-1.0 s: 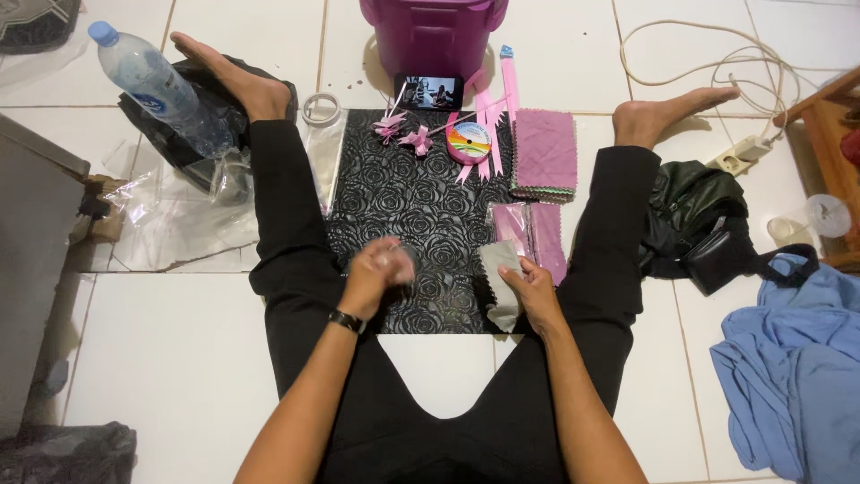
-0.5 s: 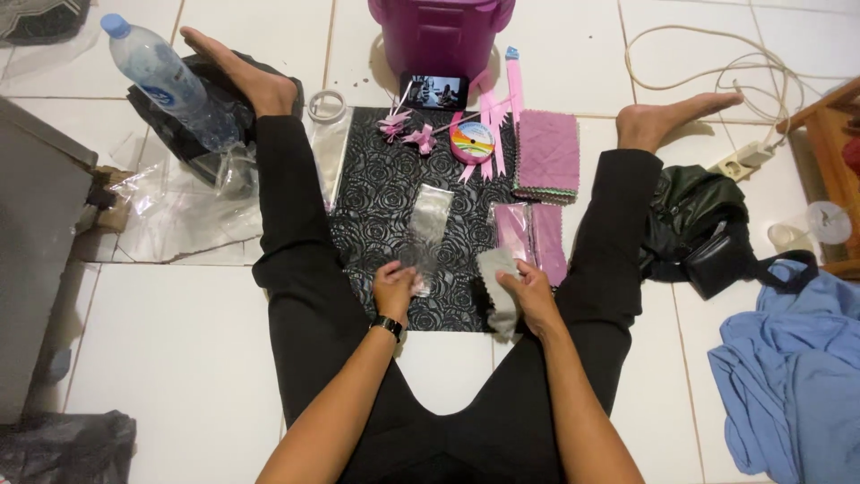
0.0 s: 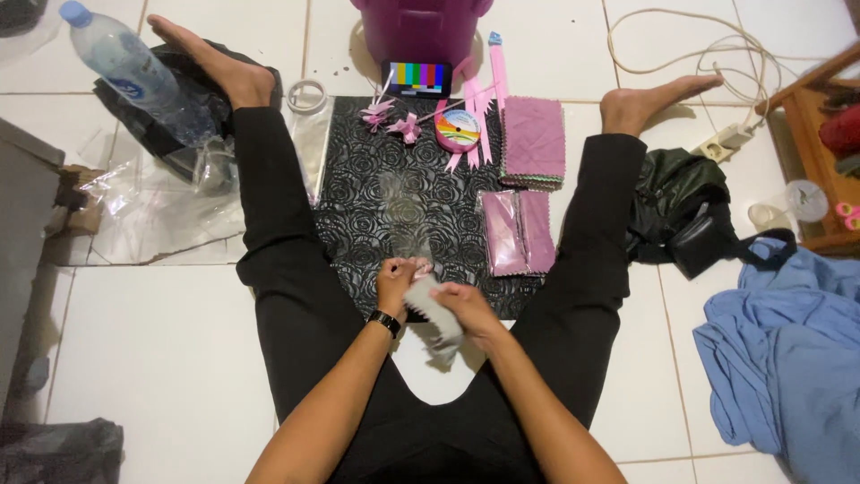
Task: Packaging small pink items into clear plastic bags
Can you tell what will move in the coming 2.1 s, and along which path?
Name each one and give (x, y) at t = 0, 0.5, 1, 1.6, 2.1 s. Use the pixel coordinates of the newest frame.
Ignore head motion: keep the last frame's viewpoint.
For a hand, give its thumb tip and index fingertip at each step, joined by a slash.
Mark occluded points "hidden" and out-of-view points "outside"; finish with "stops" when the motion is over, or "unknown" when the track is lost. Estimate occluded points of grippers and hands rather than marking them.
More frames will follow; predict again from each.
clear plastic bag: (404, 219) (409, 227) (413, 232) (428, 233) (428, 238)
folded grey cloth with zigzag edges: (437, 320) (442, 308) (448, 302) (450, 302) (456, 297)
left hand: (420, 259)/(413, 261) (428, 265)/(430, 256) (439, 281)/(439, 272) (444, 286)/(452, 286) (455, 299)/(457, 290)
right hand: (430, 294)/(430, 294) (437, 277)/(441, 285) (450, 269)/(455, 282) (447, 275)/(447, 280) (451, 269)/(453, 281)

